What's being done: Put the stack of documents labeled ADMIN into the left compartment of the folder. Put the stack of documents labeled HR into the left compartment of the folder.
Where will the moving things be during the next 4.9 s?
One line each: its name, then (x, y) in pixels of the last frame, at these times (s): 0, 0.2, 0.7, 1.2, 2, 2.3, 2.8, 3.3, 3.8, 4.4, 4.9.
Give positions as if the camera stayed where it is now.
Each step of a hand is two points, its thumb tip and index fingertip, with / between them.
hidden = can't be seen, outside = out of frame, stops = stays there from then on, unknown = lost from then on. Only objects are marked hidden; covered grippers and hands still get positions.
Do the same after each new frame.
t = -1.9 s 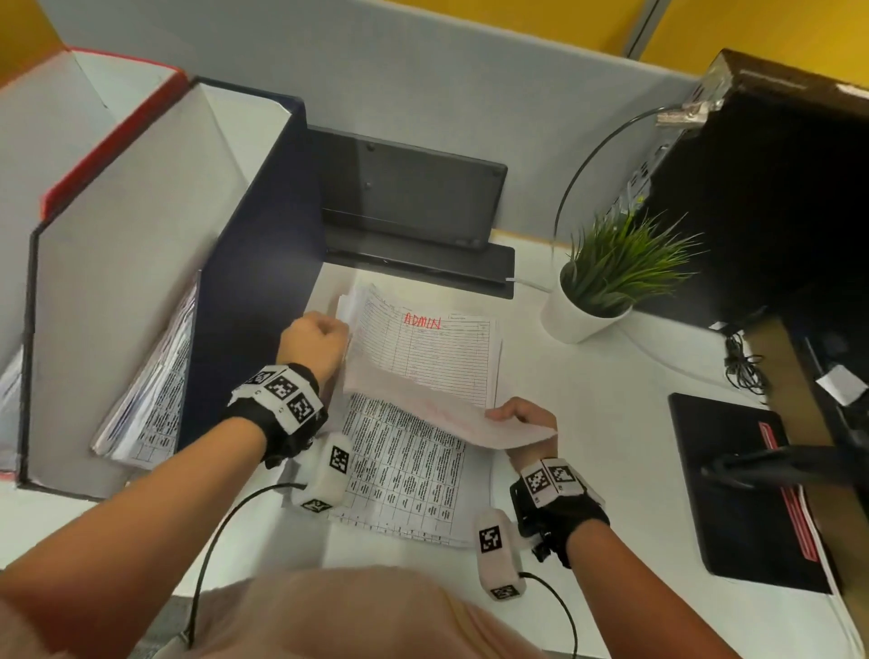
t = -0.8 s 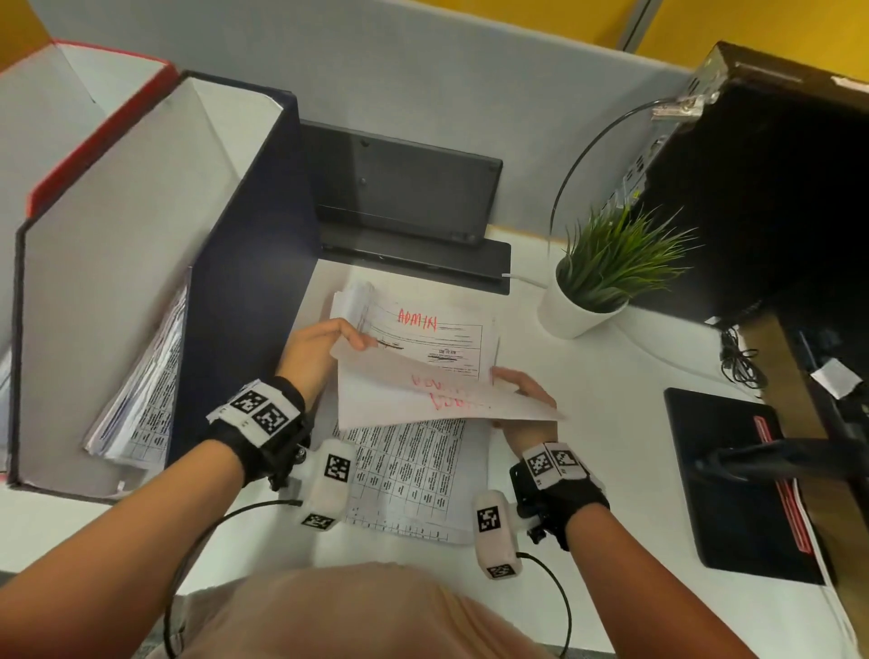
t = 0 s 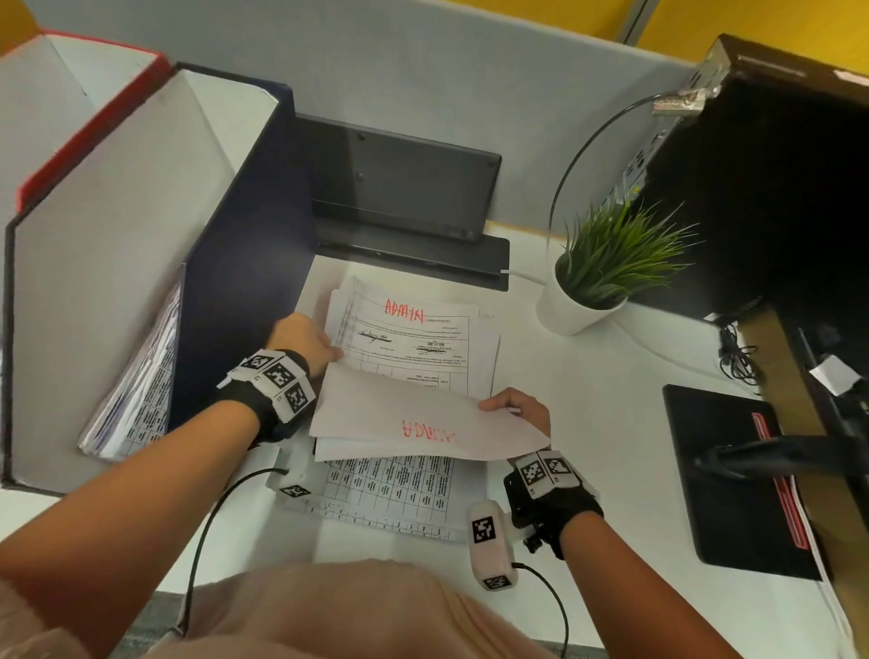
stack of papers labeled ADMIN: (411, 438) (411, 434) (411, 425) (417, 380) (434, 295) (416, 319) (270, 176) (135, 246) (182, 334) (162, 366) (146, 394)
left hand: (340, 350)/(326, 357) (333, 335)/(332, 340) (348, 347)/(356, 352) (328, 262)/(378, 281) (375, 286)/(373, 266) (379, 324)/(368, 302) (221, 163)/(215, 150) (87, 256)/(36, 242) (159, 328)/(158, 318) (244, 163)/(259, 149) (354, 369)/(330, 367)
right hand: (485, 414)/(485, 410) (488, 413)/(495, 413) (474, 409)/(502, 387) (486, 357)/(492, 341) (483, 307)/(505, 289) (458, 334)/(474, 312) (454, 336)/(479, 307) (450, 426)/(493, 380) (450, 434)/(488, 385) (446, 434)/(490, 380) (449, 431)/(493, 379)

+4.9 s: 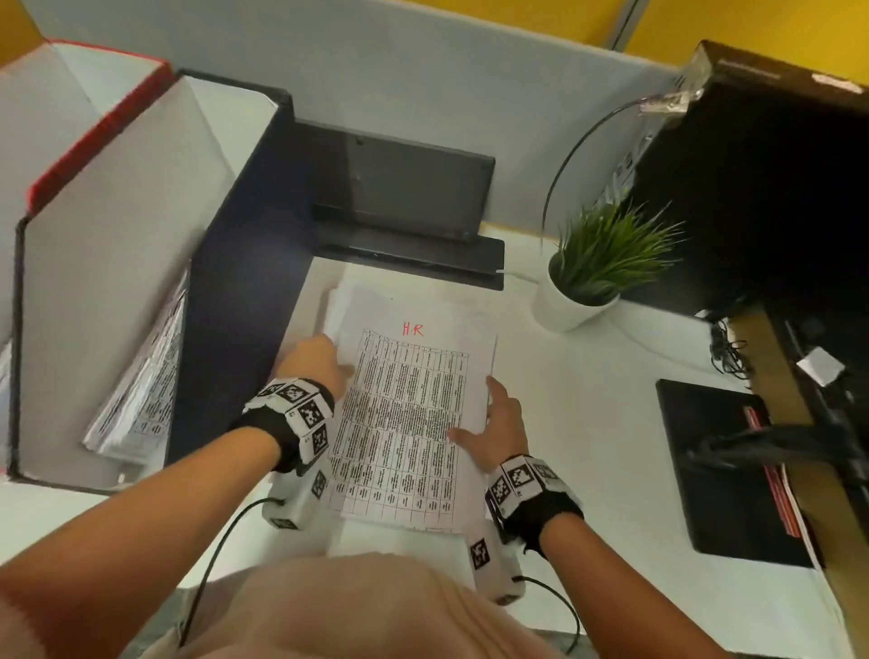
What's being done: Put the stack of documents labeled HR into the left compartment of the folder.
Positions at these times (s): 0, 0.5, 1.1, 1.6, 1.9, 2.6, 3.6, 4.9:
left hand: (353, 366)/(330, 364) (336, 359)/(327, 380) (332, 341)/(352, 352) (321, 365)/(329, 367) (319, 351)/(327, 365) (338, 318)/(360, 327) (334, 318)/(347, 319) (341, 342)/(365, 342)
right hand: (447, 427)/(490, 376) (445, 431)/(473, 373) (463, 399)/(474, 397) (480, 420)/(476, 418) (477, 412)/(479, 405) (479, 407)/(478, 407) (475, 401)/(489, 403) (478, 405)/(490, 402)

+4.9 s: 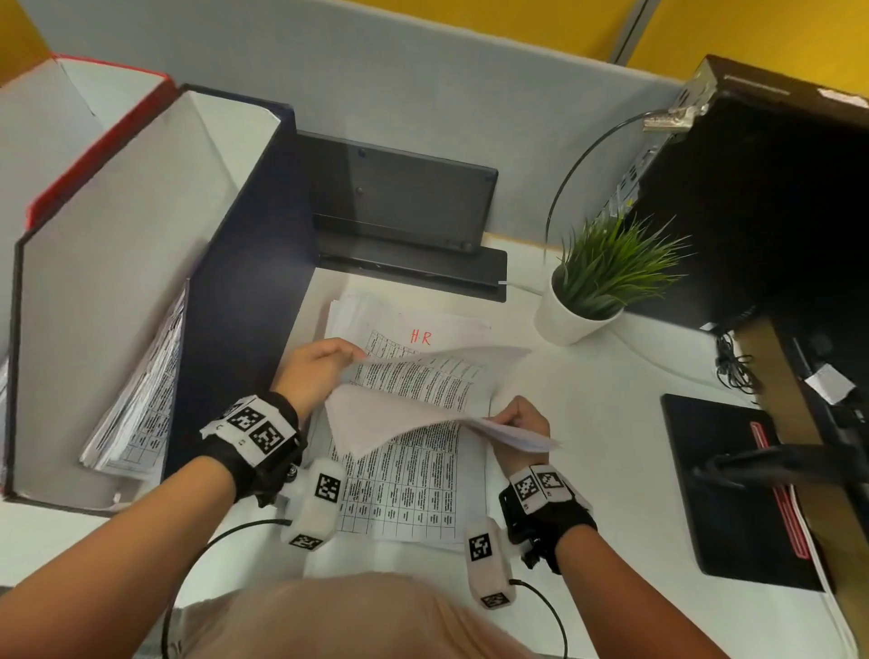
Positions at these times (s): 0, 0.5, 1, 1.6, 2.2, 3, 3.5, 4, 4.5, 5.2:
stack of papers labeled HR: (410, 435) (410, 442) (409, 447) (405, 439) (415, 412) (432, 339) (424, 316) (100, 162) outside outside
left hand: (342, 356)/(365, 357) (338, 337)/(355, 349) (358, 375)/(328, 375) (337, 343)/(357, 343) (339, 313)/(374, 330) (382, 315)/(382, 297) (372, 333)/(372, 319) (65, 172)/(49, 165) outside (25, 332)/(18, 307)
right hand: (480, 419)/(491, 417) (488, 430)/(495, 432) (484, 432)/(494, 437) (488, 429)/(493, 429) (472, 387)/(483, 387) (480, 326)/(500, 305) (466, 336)/(484, 314) (451, 373)/(470, 344) (450, 445)/(494, 396) (450, 447)/(495, 398)

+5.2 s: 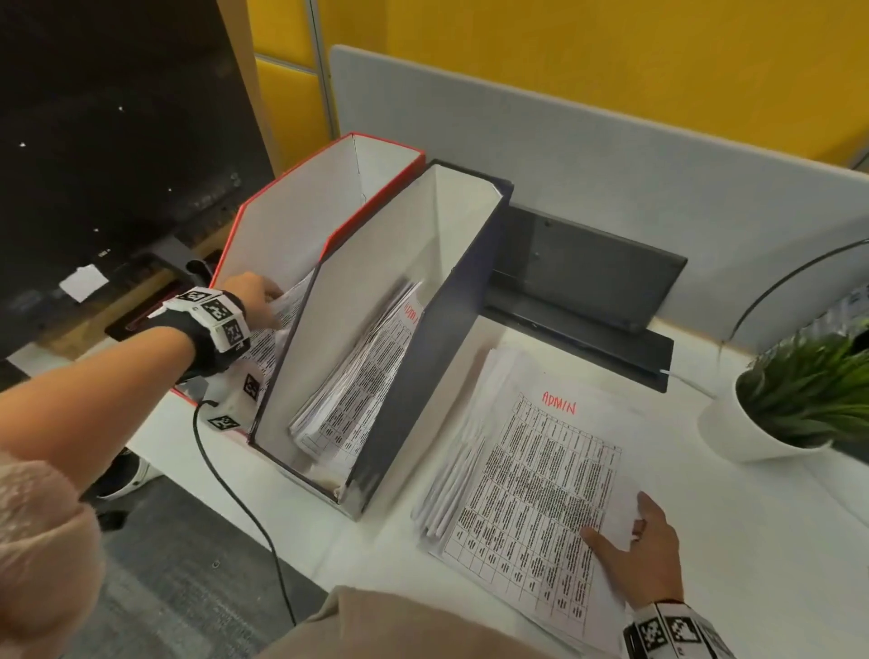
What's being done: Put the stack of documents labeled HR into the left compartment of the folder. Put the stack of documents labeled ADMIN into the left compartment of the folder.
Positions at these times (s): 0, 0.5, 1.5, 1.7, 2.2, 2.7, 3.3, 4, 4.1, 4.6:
stack of papers labeled HR: (272, 340) (266, 355) (254, 385) stops
stack of papers labeled ADMIN: (532, 496) (532, 496) (536, 493) (535, 495) (540, 510) (540, 514) (549, 501) (540, 515) (540, 515) (549, 516)
left hand: (279, 320)/(278, 301) (395, 192)/(400, 171) (500, 415)/(490, 433) (499, 409)/(510, 397) (480, 393)/(498, 400) (505, 414)/(496, 420) (505, 402)/(520, 406) (517, 418)/(484, 406) (513, 419)/(491, 413) (502, 391)/(515, 390)
right hand: (581, 531)/(640, 495) (579, 528)/(636, 494) (565, 530)/(614, 469) (571, 522)/(632, 469) (623, 526)/(627, 515) (627, 531)/(631, 517) (612, 502)/(637, 491) (630, 530)/(632, 530) (627, 529)/(630, 529) (640, 528)/(652, 532)

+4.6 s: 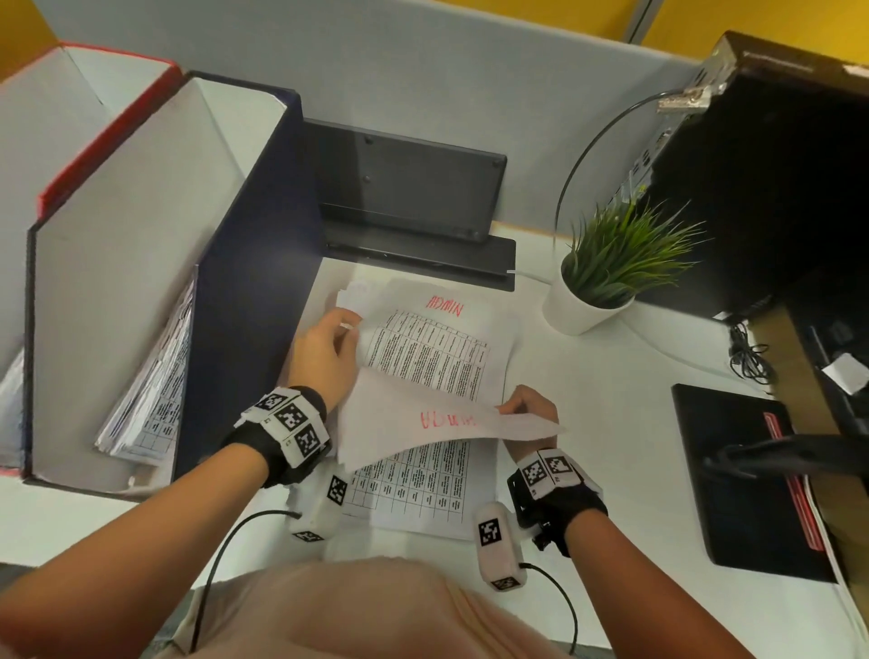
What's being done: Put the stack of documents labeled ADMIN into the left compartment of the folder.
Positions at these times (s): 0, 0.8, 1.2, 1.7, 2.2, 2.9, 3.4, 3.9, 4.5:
stack of papers labeled ADMIN: (418, 435) (419, 437) (419, 438) (419, 432) (412, 429) (454, 275) (422, 318) (358, 179) (156, 246)
left hand: (350, 331)/(363, 326) (346, 322)/(333, 346) (362, 353)/(349, 365) (343, 348)/(363, 342) (349, 336)/(369, 338) (383, 297)/(374, 251) (382, 337)/(377, 311) (285, 207)/(285, 201) (107, 271)/(47, 224)
right hand: (503, 416)/(509, 417) (501, 423)/(512, 419) (493, 413)/(495, 407) (484, 412)/(500, 413) (474, 400)/(490, 393) (516, 289)/(545, 263) (461, 346)/(479, 319) (434, 316)/(469, 276) (469, 424)/(508, 383)

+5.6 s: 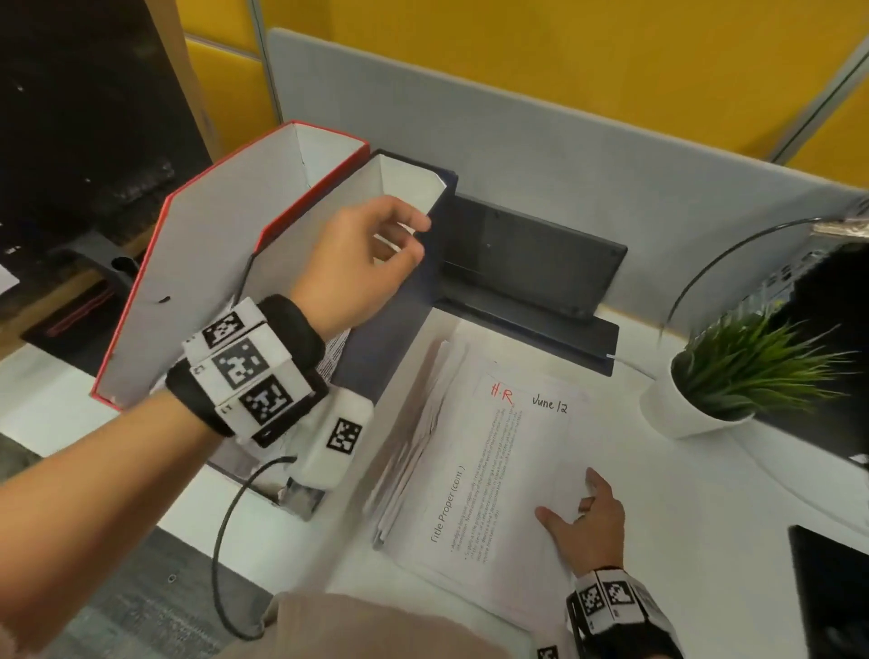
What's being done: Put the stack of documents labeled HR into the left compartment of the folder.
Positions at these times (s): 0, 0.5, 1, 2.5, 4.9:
stack of papers labeled HR June 12: (486, 482) (486, 482) (516, 494) (519, 511) (512, 505)
left hand: (419, 241)/(427, 224) (448, 418)/(426, 413) (451, 393)/(461, 387) (454, 405)/(443, 422) (432, 386)/(431, 395)
right hand: (538, 510)/(582, 469) (534, 507)/(578, 467) (535, 507)/(568, 448) (570, 502)/(576, 506) unknown

